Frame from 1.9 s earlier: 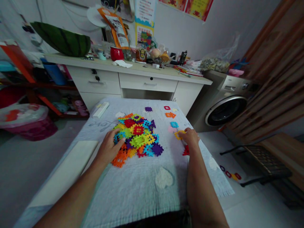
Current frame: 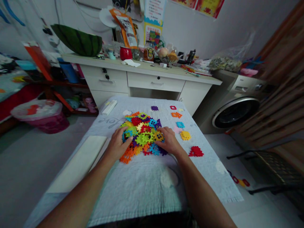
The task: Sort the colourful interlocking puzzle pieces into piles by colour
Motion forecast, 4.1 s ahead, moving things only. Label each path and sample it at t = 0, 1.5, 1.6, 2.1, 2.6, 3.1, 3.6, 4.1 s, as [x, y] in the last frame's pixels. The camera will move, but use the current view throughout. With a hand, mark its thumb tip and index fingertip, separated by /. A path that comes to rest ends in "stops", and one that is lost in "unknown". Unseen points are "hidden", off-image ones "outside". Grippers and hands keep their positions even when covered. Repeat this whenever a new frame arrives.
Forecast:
yellow puzzle piece: [159, 136] [190, 135] stops
red puzzle pieces: [196, 151] [196, 151] [196, 151] [196, 151] [196, 151] [196, 151] [199, 152] [194, 142]
left hand: [131, 137]/[129, 128] [132, 139]/[131, 128] [131, 138]/[130, 128] [132, 138]/[131, 127] [136, 141]/[134, 129] [136, 140]/[134, 129] [136, 140]/[134, 129] [136, 137]/[134, 129]
right hand: [156, 141]/[157, 130] [159, 136]/[159, 131] [152, 141]/[152, 131] [148, 145]/[147, 134] [149, 145]/[148, 134] [186, 147]/[185, 137] [196, 157]/[191, 149] [193, 150]/[190, 145]

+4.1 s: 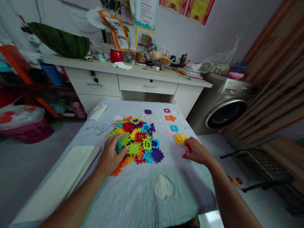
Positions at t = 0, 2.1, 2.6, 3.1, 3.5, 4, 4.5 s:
red puzzle pieces: [188, 149] [166, 111] stops
solid lime green square piece: [134, 149] [134, 149] [134, 149] [134, 149] [132, 149] [174, 149] [186, 154]
right hand: [187, 154]/[185, 149] [164, 104]/[166, 105] [169, 109]/[168, 106] [156, 134]/[152, 131] [134, 159]/[131, 145] [177, 146]/[177, 152] [184, 157]/[188, 148]

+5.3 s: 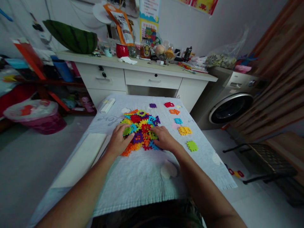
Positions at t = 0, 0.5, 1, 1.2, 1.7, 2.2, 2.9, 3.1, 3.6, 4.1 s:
lime green square frame piece: [153, 135] [182, 133] [192, 142] stops
light blue square frame piece: [160, 134] [160, 134] [160, 134] [160, 134] [162, 133] [175, 119] [182, 118] [179, 120] stops
left hand: [132, 133]/[131, 127] [133, 133]/[132, 127] [128, 134]/[132, 128] [125, 136]/[132, 129] [125, 136]/[131, 128] [127, 134]/[131, 128] stops
right hand: [155, 140]/[149, 131] [177, 138]/[179, 129] [196, 138]/[197, 136] [183, 134]/[181, 130] [166, 136]/[162, 131] [179, 120]/[178, 119] [188, 121]/[185, 119] [187, 123]/[184, 120] [181, 119]/[179, 117] [163, 132]/[159, 131]

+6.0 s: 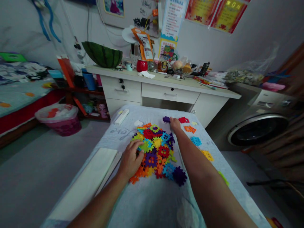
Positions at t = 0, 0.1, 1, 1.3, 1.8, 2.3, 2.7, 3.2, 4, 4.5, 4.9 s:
purple triangle piece: hidden hidden [175, 134] [175, 134] [177, 130] [167, 119] stops
light blue puzzle piece: [165, 136] [165, 136] [165, 136] [165, 136] [165, 136] [165, 136] [165, 136] [165, 136] [199, 133] [197, 141] [197, 141]

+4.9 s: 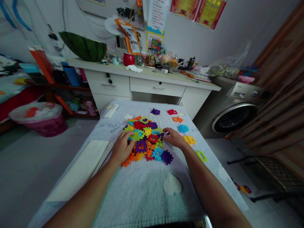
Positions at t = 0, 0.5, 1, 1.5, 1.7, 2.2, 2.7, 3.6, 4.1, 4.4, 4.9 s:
purple triangle piece: [161, 135] [162, 134] [167, 132] [163, 125] [157, 118] [153, 111] [154, 111] [154, 111] hidden hidden hidden
small purple gear piece: hidden hidden hidden hidden hidden [155, 126] [155, 126] [163, 111] [158, 112] stops
lime green gear ring: [145, 121] [145, 121] [145, 121] [145, 121] [145, 121] [145, 121] [145, 121] [145, 121] [145, 121] [145, 120] [152, 116]
left hand: [133, 139]/[135, 135] [133, 139]/[135, 135] [132, 139]/[133, 132] [134, 140]/[134, 132] [135, 140]/[133, 132] [135, 141]/[134, 131] [136, 141]/[135, 131] [136, 141]/[134, 128] [136, 141]/[133, 127] [136, 141]/[132, 127] [136, 141]/[134, 129]
right hand: [165, 137]/[163, 133] [165, 135]/[167, 134] [170, 138]/[168, 133] [166, 129]/[166, 127] [160, 123]/[160, 121] [154, 115]/[154, 113] [156, 122]/[156, 121] [163, 112]/[165, 112] unknown

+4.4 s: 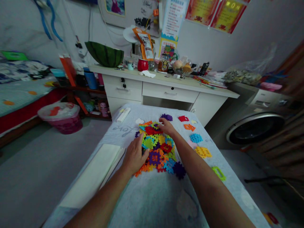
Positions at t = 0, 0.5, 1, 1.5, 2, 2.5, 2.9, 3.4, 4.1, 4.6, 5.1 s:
lime green gear ring: [156, 126] [164, 123] [169, 136] [198, 144] [220, 173] stops
large solid purple gear piece: [179, 170] [179, 170] [179, 170] [179, 170] [179, 170] [179, 170] [181, 170] [175, 127] [168, 119] stops
purple gear ring: hidden hidden hidden [171, 141] [171, 141] [171, 141] [171, 141] [171, 141] [171, 141] [171, 141] [173, 130]
left hand: [147, 148]/[144, 133] [147, 148]/[146, 136] [147, 148]/[146, 136] [147, 147]/[147, 138] [144, 147]/[145, 141] [144, 147]/[146, 141] [143, 147]/[146, 142] stops
right hand: [159, 126]/[158, 122] [164, 126]/[164, 122] [167, 138]/[166, 137] [200, 146]/[199, 143] [230, 178]/[222, 170] [202, 172]/[197, 166] [183, 174]/[180, 164] [179, 130]/[179, 128] [173, 123]/[171, 122] [172, 141]/[171, 137] [174, 130]/[176, 128]

